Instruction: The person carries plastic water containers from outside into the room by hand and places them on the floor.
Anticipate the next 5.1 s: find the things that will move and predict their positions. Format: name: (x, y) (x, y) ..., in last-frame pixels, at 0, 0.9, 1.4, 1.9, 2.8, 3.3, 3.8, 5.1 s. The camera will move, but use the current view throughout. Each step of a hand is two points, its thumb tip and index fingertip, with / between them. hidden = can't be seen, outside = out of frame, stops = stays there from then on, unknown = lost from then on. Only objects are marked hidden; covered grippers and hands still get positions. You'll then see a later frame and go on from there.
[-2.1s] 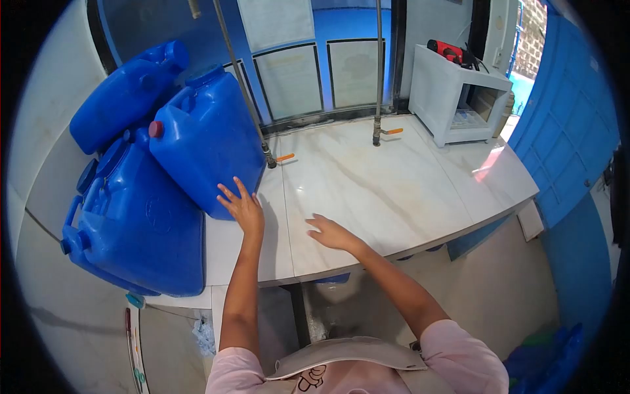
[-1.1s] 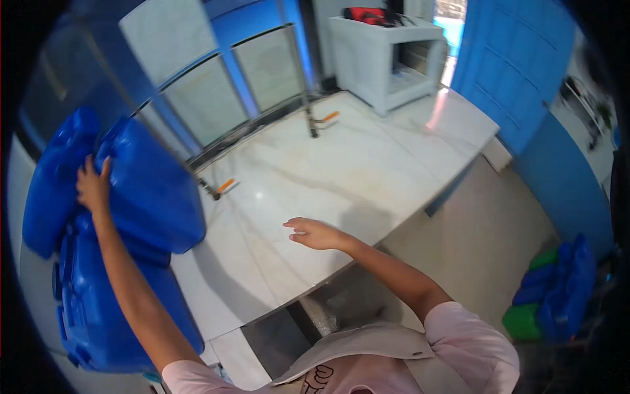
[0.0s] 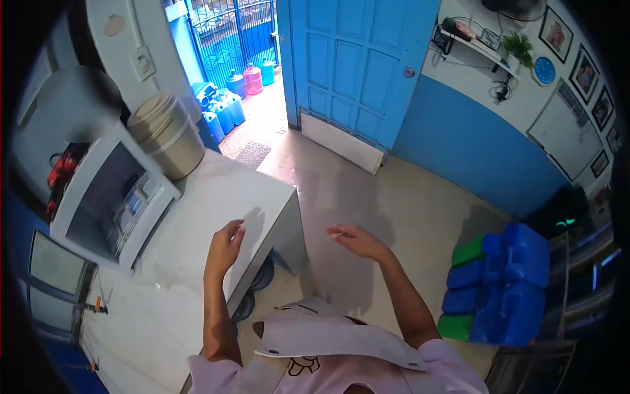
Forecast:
blue water container with white-rimmed cap: (207, 92) (207, 92) (207, 92) (207, 92) (173, 107) (172, 92) (169, 103) (198, 134)
blue water container with label: hidden (196, 136) (196, 136) (196, 136) (196, 136) (196, 136) (196, 136) (211, 145)
left hand: (243, 229)/(242, 222) (258, 114)/(253, 119) (239, 68)/(237, 70) (209, 86)/(207, 89) (182, 112)/(180, 111) (176, 94)/(173, 94) (169, 96)/(167, 98) (198, 126)/(198, 133)
right hand: (336, 239)/(330, 232) (286, 91)/(284, 95) (269, 70)/(268, 73) (231, 69)/(230, 71) (209, 92)/(207, 92) (208, 91)/(209, 90) (192, 110)/(193, 112) (196, 118)/(197, 120)

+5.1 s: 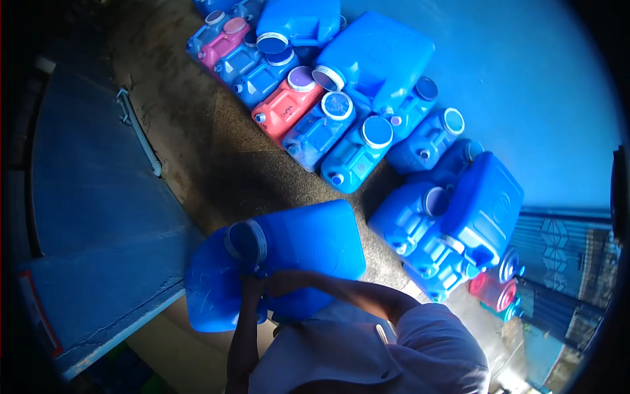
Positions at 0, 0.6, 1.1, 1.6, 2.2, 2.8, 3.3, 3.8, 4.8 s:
blue water container with white-rimmed cap: (215, 286) (246, 335) outside outside outside (95, 391) (64, 347) (51, 321) (45, 274)
blue water container with label: (300, 251) (284, 272) (224, 339) (165, 384) (130, 377) (94, 344) (69, 306) (59, 289) (61, 259)
teal-blue water container: (356, 155) (354, 171) (298, 257) (211, 327) (145, 355) (134, 354) (102, 331) (62, 292) (61, 251)
left hand: (271, 277)/(259, 266) (263, 320)/(259, 316) outside outside outside (88, 369)/(91, 370) (61, 328)/(64, 328) (51, 307)/(52, 307) (52, 265)/(51, 267)
right hand: (271, 293)/(268, 290) (351, 168)/(357, 167) (303, 278)/(306, 269) (204, 347)/(204, 340) (135, 367)/(135, 362) (130, 365)/(131, 365) (98, 338)/(99, 339) (58, 297)/(59, 296) (58, 255)/(60, 252)

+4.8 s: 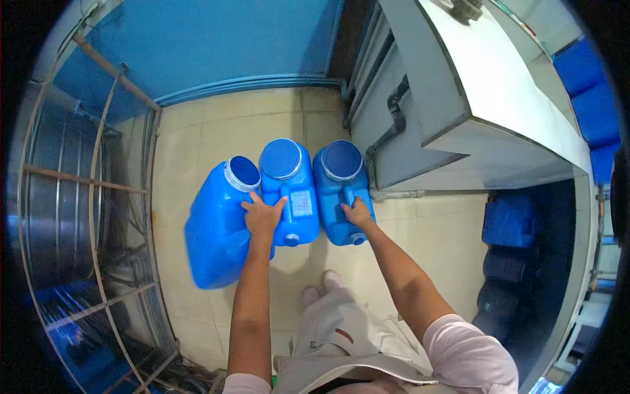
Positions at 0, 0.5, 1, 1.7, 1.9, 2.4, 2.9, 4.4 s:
blue water container with white-rimmed cap: (222, 225) (244, 218) outside hidden hidden hidden hidden hidden
blue water container with white-rimmed cap: (561, 354) (561, 354) (561, 354) (561, 354) (561, 354) (561, 354) (561, 354) (565, 307)
left hand: (278, 205)/(245, 195) (234, 221)/(215, 209) (461, 350)/(458, 340) unknown
right hand: (341, 205)/(353, 201) (390, 265)/(402, 249) outside outside outside outside outside (552, 331)/(551, 331)

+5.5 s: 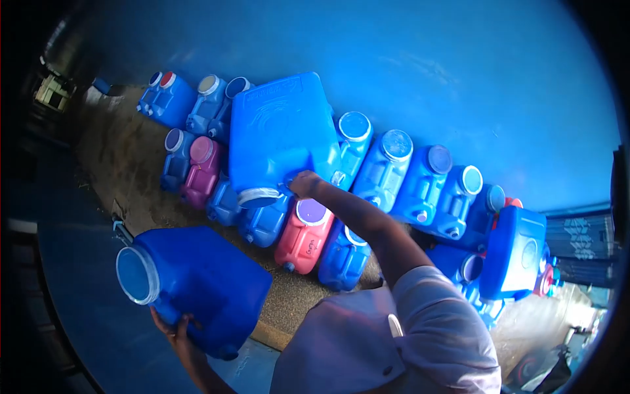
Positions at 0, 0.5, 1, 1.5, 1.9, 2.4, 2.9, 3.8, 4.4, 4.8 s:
blue water container with white-rimmed cap: (197, 288) (304, 271) (397, 352) outside outside outside hidden hidden hidden hidden
blue water container with embossed droplet: (282, 138) (373, 194) (461, 258) (442, 306) (395, 370) outside outside hidden hidden hidden
dark blue water container with round emblem: (514, 253) (514, 253) (514, 253) (516, 257) (531, 288) outside outside hidden hidden hidden
left hand: (182, 317)/(161, 303) (306, 278)/(315, 268) (438, 318)/(430, 298) (447, 375)/(437, 365) outside outside unknown
right hand: (299, 198)/(293, 188) (397, 236)/(409, 222) (456, 353)/(449, 337) (503, 301)/(505, 294) (529, 314)/(530, 308) outside outside unknown

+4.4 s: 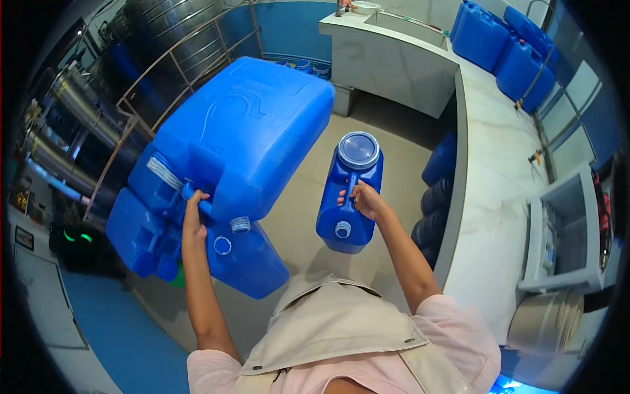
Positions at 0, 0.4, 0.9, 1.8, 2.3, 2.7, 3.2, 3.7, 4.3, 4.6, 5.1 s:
blue water container with white-rimmed cap: (236, 254) (234, 121) (228, 81) (227, 92) (238, 81) (236, 91) (234, 87) hidden hidden hidden hidden
blue water container with embossed droplet: (236, 138) (252, 67) (232, 59) (238, 94) (246, 90) (246, 90) (246, 90) hidden hidden hidden hidden
dark blue water container with round emblem: (349, 194) (345, 113) (292, 45) (249, 62) (254, 69) (253, 68) (253, 63) hidden hidden hidden hidden
left hand: (206, 195)/(207, 194) (220, 79)/(221, 81) (216, 59)/(216, 62) (235, 87)/(226, 92) (241, 81)/(233, 81) (235, 92)/(230, 95) (233, 86)/(229, 91) (307, 88)/(306, 93) (378, 294)/(377, 297) outside outside
right hand: (351, 192)/(347, 189) (349, 107)/(352, 108) (298, 44)/(301, 43) (250, 64)/(252, 63) (254, 70)/(255, 71) (255, 69)/(255, 67) (291, 72)/(295, 71) (321, 140)/(326, 146) (294, 352)/(293, 348) (241, 359)/(241, 356) outside

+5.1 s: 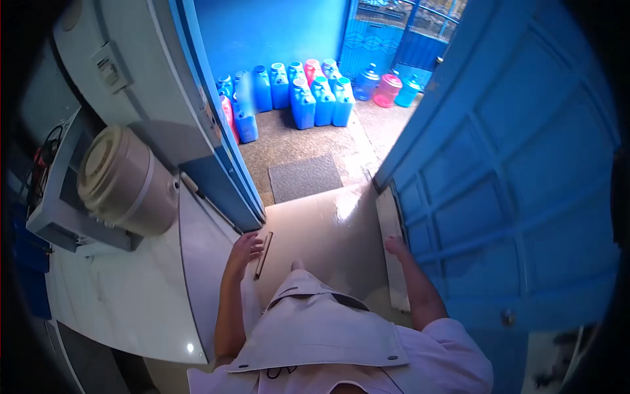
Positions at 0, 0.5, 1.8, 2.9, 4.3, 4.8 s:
light blue water container: (225, 87) (225, 87) (225, 87) (213, 54) (273, 111) (299, 140)
blue water container with worn cap: (243, 89) (243, 89) (243, 89) (231, 56) (239, 137) (267, 169)
blue water container with scuffed white-rimmed cap: (244, 120) (244, 120) (244, 120) (244, 120) (246, 116) (237, 151)
left hand: (256, 238)/(260, 234) (282, 107)/(282, 111) (227, 80)/(227, 81) (213, 54)/(210, 52) (254, 115)/(256, 117) (282, 149)/(284, 150)
right hand: (383, 239)/(381, 239) (355, 138)/(353, 142) (255, 68)/(254, 70) (228, 49)/(228, 49) (237, 104)/(240, 105) (234, 137)/(234, 138)

